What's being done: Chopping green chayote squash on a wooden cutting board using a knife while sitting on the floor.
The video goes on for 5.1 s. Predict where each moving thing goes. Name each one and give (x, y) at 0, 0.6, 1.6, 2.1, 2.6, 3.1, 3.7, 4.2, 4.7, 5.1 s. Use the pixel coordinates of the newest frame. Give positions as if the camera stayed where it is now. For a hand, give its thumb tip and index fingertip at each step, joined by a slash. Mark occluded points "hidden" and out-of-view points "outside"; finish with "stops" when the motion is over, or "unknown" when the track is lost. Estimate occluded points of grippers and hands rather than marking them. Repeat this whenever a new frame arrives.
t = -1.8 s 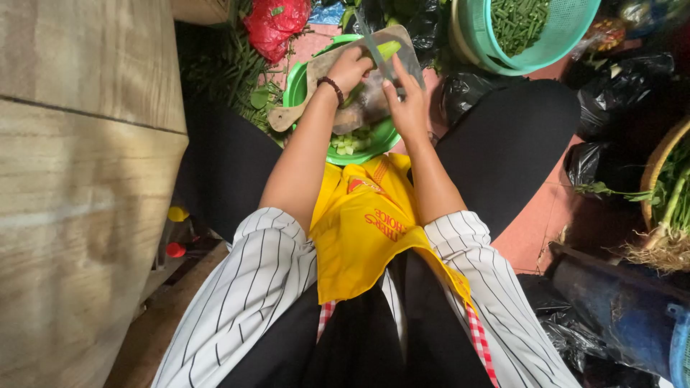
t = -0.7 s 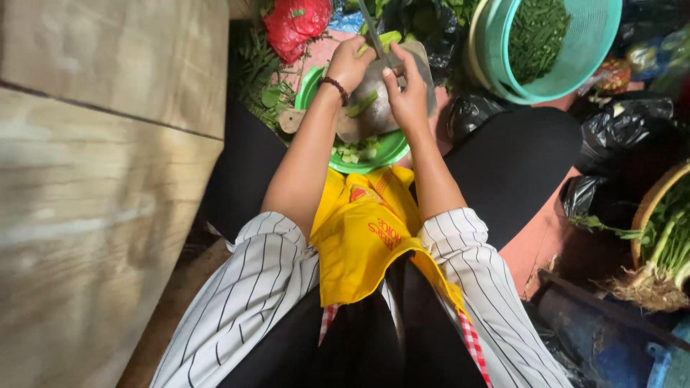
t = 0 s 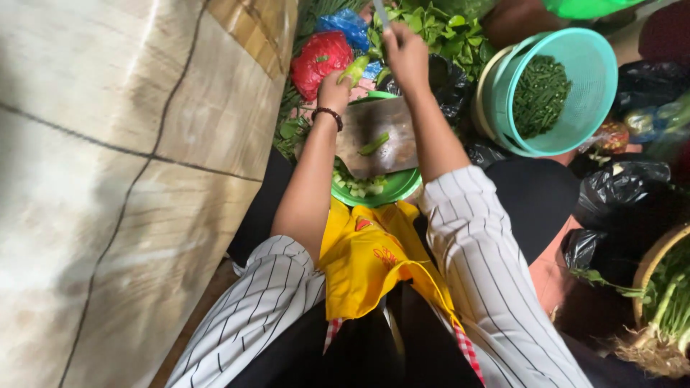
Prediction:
kitchen knife: (382, 15) (422, 100) (405, 113) (394, 107) (397, 113) (392, 122) (380, 111) (388, 133) (373, 126) (406, 149)
peeled chayote piece: (354, 71) (383, 108) (387, 99) (386, 101) (383, 99) (380, 98) (378, 103) stops
left hand: (350, 76)/(355, 75) (382, 120)/(376, 92) (378, 112)/(385, 92) (378, 113)/(384, 92) (377, 112)/(380, 93) (375, 110)/(375, 91) (370, 114)/(369, 98) (369, 123)/(364, 105) (365, 122)/(361, 105) (356, 116)/(372, 93)
right hand: (386, 30)/(389, 26) (421, 122)/(427, 116) (417, 143)/(420, 127) (408, 136)/(408, 121) (412, 146)/(411, 132) (405, 151)/(405, 140) (393, 138)/(393, 125) (400, 160)/(402, 152) (384, 148)/(385, 137) (415, 169)/(419, 156)

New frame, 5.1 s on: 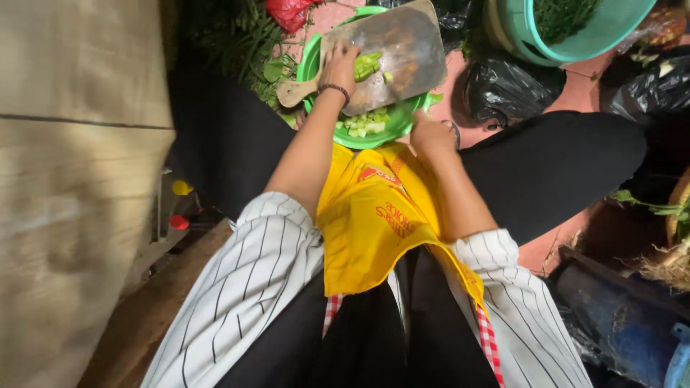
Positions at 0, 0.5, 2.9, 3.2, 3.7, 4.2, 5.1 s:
kitchen knife: (404, 109) (416, 118) (532, 38) (473, 42) (452, 34) (465, 34) (536, 41)
peeled chayote piece: (367, 66) (377, 112) hidden hidden hidden hidden hidden
green chayote squash: hidden hidden (416, 15) (439, 41) (431, 46) (437, 68) (427, 78)
left hand: (345, 80)/(360, 50) (361, 114)/(382, 97) (418, 10)/(400, 7) (452, 53)/(442, 22) (444, 59)/(433, 31) (449, 88)/(445, 52) (412, 71)/(432, 53)
right hand: (416, 130)/(419, 115) (435, 130)/(431, 124) (534, 56)/(531, 51) (483, 74)/(493, 41) (461, 77)/(476, 42) (467, 78)/(472, 69) (524, 71)/(537, 56)

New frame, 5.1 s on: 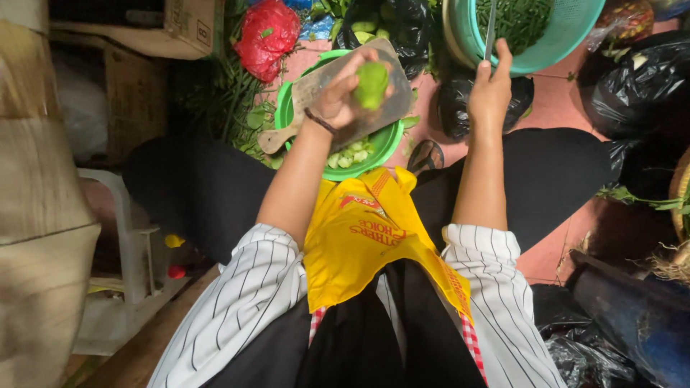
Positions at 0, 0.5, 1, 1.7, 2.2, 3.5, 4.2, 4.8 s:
kitchen knife: (491, 30) (430, 38) (388, 36) (366, 51) (444, 33) (409, 51) (414, 50) (486, 47)
green chayote squash: (371, 84) (355, 54) (365, 54) (371, 50) (393, 64) (409, 66) (409, 68) (396, 76)
left hand: (351, 79)/(373, 59) (337, 47)/(367, 45) (346, 46)/(364, 38) (362, 59)/(354, 37) (384, 62)/(382, 46) (412, 81)/(401, 45) (413, 87)/(401, 49) (390, 66)/(396, 42)
right hand: (484, 62)/(496, 45) (434, 75)/(439, 61) (404, 78)/(407, 56) (381, 87)/(388, 50) (438, 61)/(434, 50) (423, 94)/(436, 57) (422, 89)/(427, 70) (485, 83)/(485, 83)

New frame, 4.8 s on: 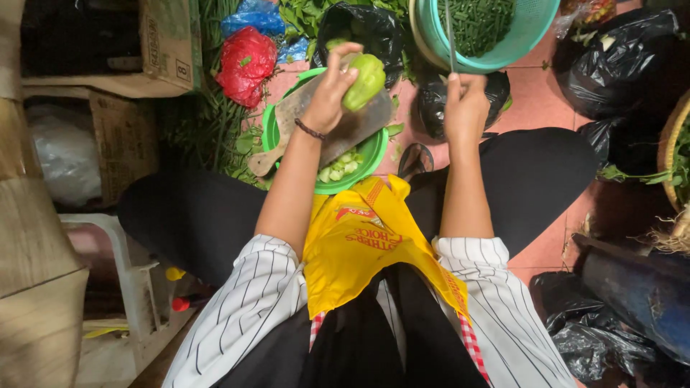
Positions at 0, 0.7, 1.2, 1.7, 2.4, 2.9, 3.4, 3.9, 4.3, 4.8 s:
kitchen knife: (450, 39) (342, 108) (346, 99) (452, 35) (350, 100) (465, 32) (401, 65) (365, 80) (327, 85) (326, 88)
green chayote squash: (363, 81) (345, 100) (351, 100) (350, 90) (351, 97) (364, 90) (349, 78) (339, 86) stops
left hand: (355, 72)/(358, 48) (340, 80)/(362, 80) (345, 79)/(369, 79) (337, 73)/(366, 59) (346, 78)/(365, 81) (348, 100)/(368, 67) (347, 94)/(336, 59) (346, 102)/(333, 73) (353, 97)/(337, 70) (353, 92)/(339, 73)
right hand: (455, 74)/(455, 74) (372, 129)/(365, 91) (373, 118)/(372, 89) (454, 71)/(473, 57) (375, 119)/(366, 86) (459, 66)/(458, 70) (401, 99)/(412, 82) (371, 119)/(375, 102) (354, 114)/(355, 91) (352, 114)/(352, 87)

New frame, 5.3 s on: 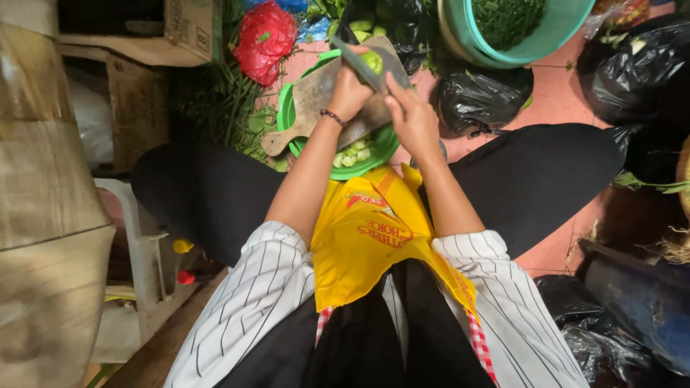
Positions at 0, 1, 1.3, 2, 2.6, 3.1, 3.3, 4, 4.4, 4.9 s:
kitchen knife: (361, 68) (442, 46) (429, 66) (411, 91) (423, 68) (368, 87) (361, 92) (356, 87) (353, 72) (358, 69)
green chayote squash: (370, 64) (374, 89) (355, 88) (351, 84) (353, 79) (352, 79) (352, 79) (351, 78) (345, 60) (349, 47)
left hand: (385, 82)/(366, 51) (376, 85)/(376, 72) (357, 82)/(347, 69) (349, 82)/(342, 68) (352, 81)/(344, 63) (353, 80)/(342, 64) (352, 80)/(341, 64) (349, 79)/(339, 62) (340, 66)/(333, 46) (345, 54)/(335, 33)
right hand: (386, 102)/(386, 77) (445, 75)/(450, 54) (419, 98)/(434, 89) (404, 91)/(420, 80) (417, 97)/(405, 108) (381, 123)/(388, 121) (375, 128)/(383, 125) (370, 120)/(376, 110) (362, 95)/(369, 89) (375, 107)/(378, 96)

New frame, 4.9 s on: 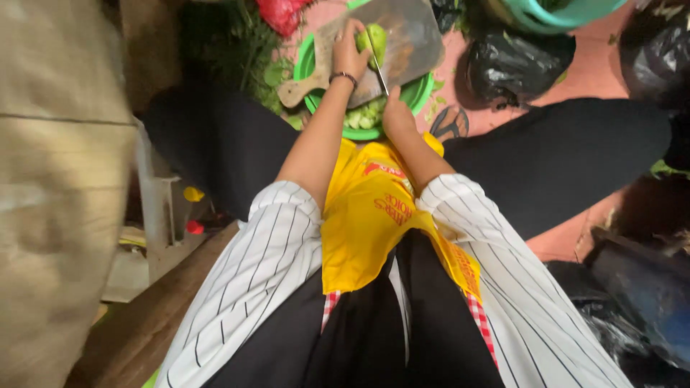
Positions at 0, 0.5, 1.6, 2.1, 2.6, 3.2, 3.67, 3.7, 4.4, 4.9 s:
kitchen knife: (377, 67) (390, 86) (383, 83) (378, 73) (374, 71) (377, 78) (396, 100) (397, 103) (389, 85) (390, 93)
green chayote squash: (372, 44) (372, 55) (367, 61) (350, 56) (353, 55) (363, 61) (360, 66) (359, 68) (374, 64) (371, 60)
left hand: (368, 50)/(360, 28) (373, 59)/(355, 45) (364, 76)/(364, 55) (350, 56)/(339, 44) (349, 58)/(337, 50) (365, 42)/(348, 32) (354, 72)/(361, 52) (354, 73)/(361, 54) (372, 75)/(369, 54) (368, 71)/(361, 51)
right hand: (390, 107)/(394, 96) (395, 109)/(405, 108) (394, 109)/(403, 106) (387, 103)/(400, 100) (390, 92)/(405, 87) (386, 90)/(396, 86) (416, 120)/(424, 118) (417, 122)/(426, 120) (397, 114)/(411, 112) (402, 120)/(414, 119)

